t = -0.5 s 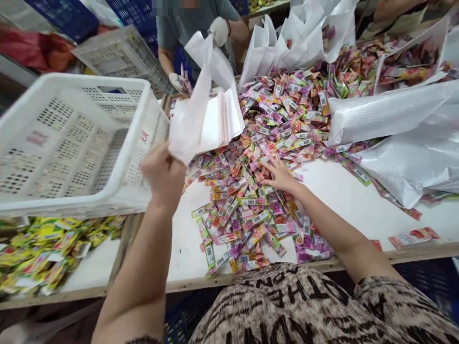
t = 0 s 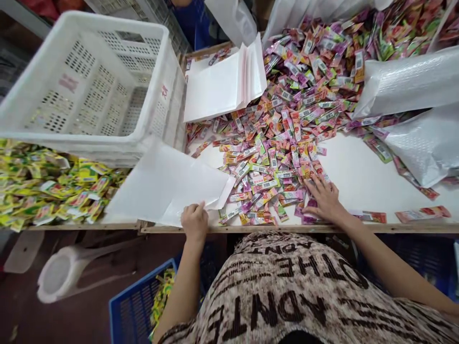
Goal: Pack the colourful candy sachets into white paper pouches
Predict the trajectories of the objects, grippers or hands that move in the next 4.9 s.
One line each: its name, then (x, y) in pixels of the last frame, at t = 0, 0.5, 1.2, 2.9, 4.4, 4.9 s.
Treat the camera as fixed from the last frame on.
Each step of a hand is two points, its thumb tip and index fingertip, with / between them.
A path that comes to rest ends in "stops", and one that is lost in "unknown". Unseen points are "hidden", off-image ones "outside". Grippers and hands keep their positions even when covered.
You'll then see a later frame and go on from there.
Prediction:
white paper pouch: (171, 186) (183, 200) (182, 175) (182, 175) (178, 197) (250, 174)
handful of colourful candy sachets: hidden hidden hidden (272, 165) (305, 150) (290, 157)
left hand: (200, 211)/(206, 204) (199, 208)/(204, 201) (244, 141)/(234, 144) (263, 171)/(263, 171) (206, 172)/(210, 172) (272, 168)/(275, 168)
right hand: (303, 204)/(306, 178) (297, 127)/(309, 113) (313, 142)/(327, 137) (271, 183)/(290, 147) (293, 153)/(301, 144) unknown

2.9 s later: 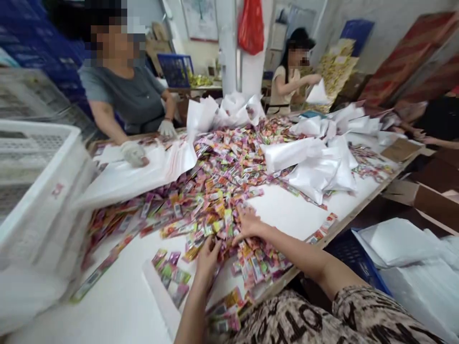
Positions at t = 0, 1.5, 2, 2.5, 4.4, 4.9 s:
white paper pouch: (118, 301) (115, 341) (211, 249) hidden (223, 190) (240, 201)
handful of colourful candy sachets: (228, 227) (250, 203) (241, 213) (230, 225) (238, 223) (237, 209)
left hand: (221, 238)/(220, 237) (142, 278)/(148, 274) (228, 230)/(232, 229) unknown
right hand: (233, 248)/(238, 204) (243, 209)/(246, 199) unknown

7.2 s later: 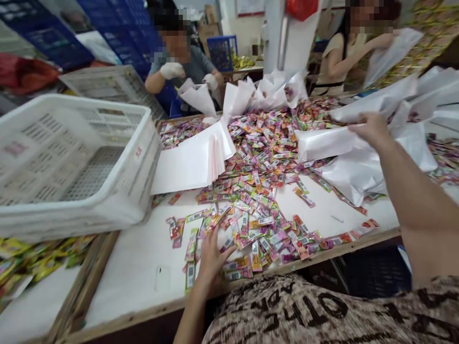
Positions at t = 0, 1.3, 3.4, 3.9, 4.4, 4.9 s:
white paper pouch: (374, 101) (345, 98) stops
left hand: (234, 245)/(221, 227) (242, 228)/(228, 212) unknown
right hand: (341, 124)/(348, 125) (253, 181)/(249, 165) (263, 132)/(263, 127) (261, 145)/(263, 137) (256, 147)/(259, 142) (259, 205)/(248, 198)

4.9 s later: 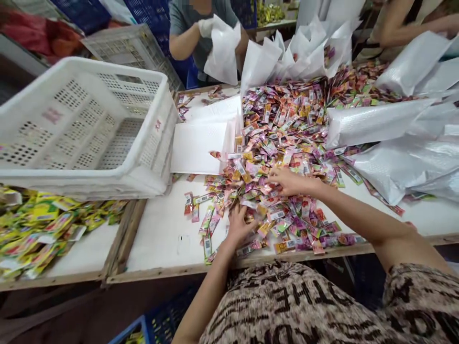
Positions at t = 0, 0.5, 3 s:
handful of colourful candy sachets: (258, 191) (251, 174) (283, 142)
left hand: (256, 219)/(250, 206) (232, 181)/(234, 182) (275, 154)/(265, 146)
right hand: (277, 191)/(265, 183) (256, 145)/(262, 141) (297, 155)/(304, 138)

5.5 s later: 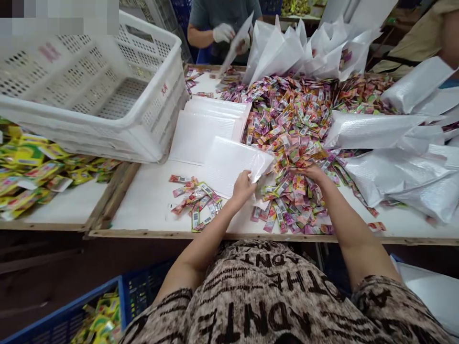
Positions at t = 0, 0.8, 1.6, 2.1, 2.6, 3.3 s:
white paper pouch: (234, 167) (235, 168) (224, 151) (240, 131) (274, 112) (261, 128)
handful of colourful candy sachets: (300, 158) hidden (272, 169) (266, 168) (260, 168) (267, 169)
left hand: (253, 183)/(252, 173) (254, 180)/(258, 175) (262, 161)/(264, 162) (270, 162)/(272, 166) (245, 154)/(243, 154) (257, 176)/(259, 178)

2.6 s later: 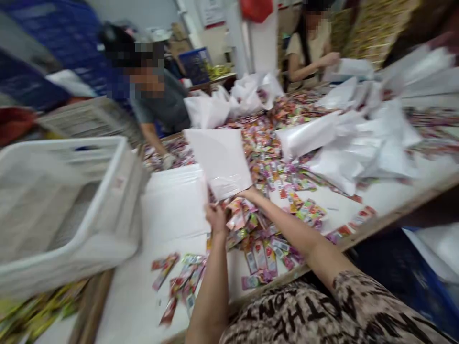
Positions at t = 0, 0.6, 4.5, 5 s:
white paper pouch: (221, 162) (220, 178) (250, 148) (347, 157)
left hand: (217, 205)/(214, 206) (237, 220)/(239, 221) unknown
right hand: (230, 195)/(231, 184) (238, 183)/(240, 179) (263, 136)/(269, 134) (328, 182)/(337, 171)

